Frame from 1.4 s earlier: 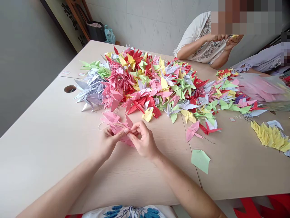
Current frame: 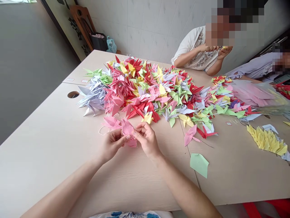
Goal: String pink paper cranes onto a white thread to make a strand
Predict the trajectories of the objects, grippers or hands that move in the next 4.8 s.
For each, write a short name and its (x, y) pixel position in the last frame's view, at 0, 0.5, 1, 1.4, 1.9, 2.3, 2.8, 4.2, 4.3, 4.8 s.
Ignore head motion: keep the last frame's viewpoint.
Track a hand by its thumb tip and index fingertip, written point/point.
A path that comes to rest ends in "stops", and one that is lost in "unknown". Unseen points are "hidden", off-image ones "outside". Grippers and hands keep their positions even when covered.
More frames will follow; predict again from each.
pink paper cranes strung on white thread: (127, 131) (128, 135) (128, 136) (128, 141) (127, 143) (126, 146) (125, 150) (126, 139) (126, 138) (128, 137)
left hand: (133, 136)/(125, 142) (127, 134)/(128, 123) (129, 137)/(128, 138) (130, 139)/(129, 142) (130, 143)/(129, 146) (129, 141)/(130, 146) (130, 147)/(129, 152) (125, 135)/(124, 138) (125, 133)/(124, 136) (127, 136)/(127, 138)
right hand: (132, 131)/(137, 129) (133, 131)/(134, 131) (137, 128)/(136, 128) (132, 134)/(132, 131) (132, 139)/(130, 135) (131, 140)/(130, 140) (130, 144)/(130, 145) (131, 140)/(132, 138) (130, 139)/(131, 138) (132, 134)/(132, 136)

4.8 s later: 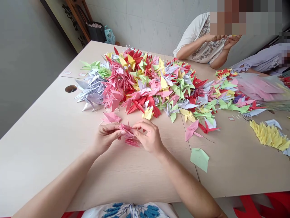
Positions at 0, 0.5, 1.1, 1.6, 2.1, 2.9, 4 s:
pink paper cranes strung on white thread: (128, 133) (127, 133) (127, 135) (126, 136) (125, 136) (125, 135) (120, 140)
left hand: (127, 131)/(126, 134) (122, 132)/(126, 126) (127, 135)/(129, 132) (126, 133)/(126, 132) (119, 126)/(121, 127) (123, 129)/(123, 130) (126, 129)/(123, 134)
right hand: (132, 129)/(132, 131) (134, 129)/(129, 131) (131, 133)/(129, 136) (130, 133)/(130, 135) (131, 134)/(130, 137) (129, 131)/(127, 135) (124, 137)/(127, 143)

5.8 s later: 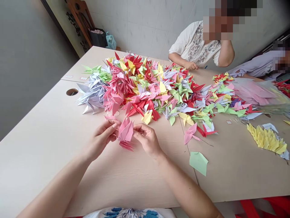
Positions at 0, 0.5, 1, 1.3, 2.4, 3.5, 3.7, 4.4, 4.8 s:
pink paper cranes strung on white thread: (125, 131) (126, 135) (127, 137) (128, 139) (125, 148) (123, 148) (123, 150) (123, 147) (122, 144)
left hand: (118, 124)/(120, 126) (129, 139)/(126, 139) (128, 141)/(125, 144) (126, 138)/(130, 136) (129, 141)/(127, 149) (129, 139)/(127, 143) (130, 141)/(128, 143) (128, 138)/(127, 138) (126, 133)/(123, 135)
right hand: (131, 131)/(131, 131) (132, 130)/(132, 132) (139, 125)/(139, 125) (133, 134)/(134, 125) (132, 139)/(128, 133) (131, 137)/(131, 139) (131, 137)/(131, 140) (132, 137)/(131, 139) (128, 137)/(129, 139)

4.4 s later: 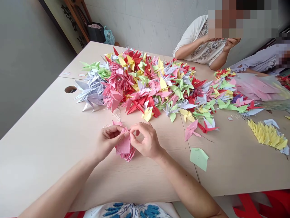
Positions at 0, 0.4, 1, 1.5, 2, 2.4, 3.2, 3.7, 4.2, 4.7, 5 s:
pink paper cranes strung on white thread: (124, 144) (122, 141) (119, 141) (117, 137) (122, 137) (136, 127) (133, 121) (128, 117) (138, 131) (138, 128) (138, 127)
left hand: (129, 135)/(127, 135) (126, 130)/(123, 132) (124, 129)/(122, 134) (115, 121)/(116, 123) (118, 124)/(123, 135) (141, 130)/(144, 112) (133, 124)/(131, 130) (126, 115)/(123, 121) (132, 142)/(139, 119) (134, 133)/(137, 119) (134, 132)/(136, 124)
right hand: (132, 134)/(132, 136) (128, 134)/(129, 136) (128, 150)/(124, 133) (130, 140)/(128, 137) (137, 133)/(137, 131) (152, 122)/(151, 121) (163, 116)/(162, 115) (155, 125)/(157, 113) (170, 118)/(171, 108) (169, 118)/(171, 108) (167, 119)/(168, 109)

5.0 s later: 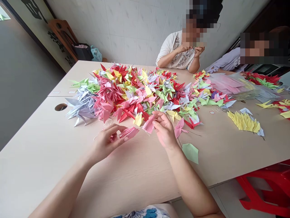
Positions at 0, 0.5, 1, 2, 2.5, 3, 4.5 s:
pink paper cranes strung on white thread: (129, 133) (126, 128) (125, 128) (124, 128) (124, 128) (122, 126) (122, 127)
left hand: (126, 138)/(127, 131) (119, 130)/(122, 129) (115, 131)/(118, 128) (115, 131)/(119, 129) (115, 129)/(119, 128) (113, 127)/(116, 126) (113, 127)/(116, 127)
right hand: (153, 121)/(153, 113) (150, 124)/(150, 115) (141, 130)/(136, 121) (132, 136)/(135, 130) (130, 140)/(133, 135) (136, 136)/(133, 133) (138, 129)/(137, 134)

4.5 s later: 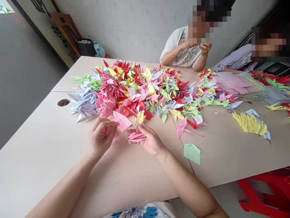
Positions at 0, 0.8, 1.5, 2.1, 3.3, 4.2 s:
pink paper cranes strung on white thread: (124, 124) (124, 124) (125, 126) (125, 128) (131, 136) (127, 136)
left hand: (115, 125)/(117, 124) (114, 126)/(117, 125) (113, 127)/(117, 128) (113, 127)/(117, 126) (119, 130)/(123, 131) (126, 149)/(126, 145)
right hand: (140, 127)/(138, 132) (138, 132)/(139, 132) (133, 136)/(134, 133) (131, 141)/(134, 134) (132, 133)/(130, 134) (131, 135)/(131, 136)

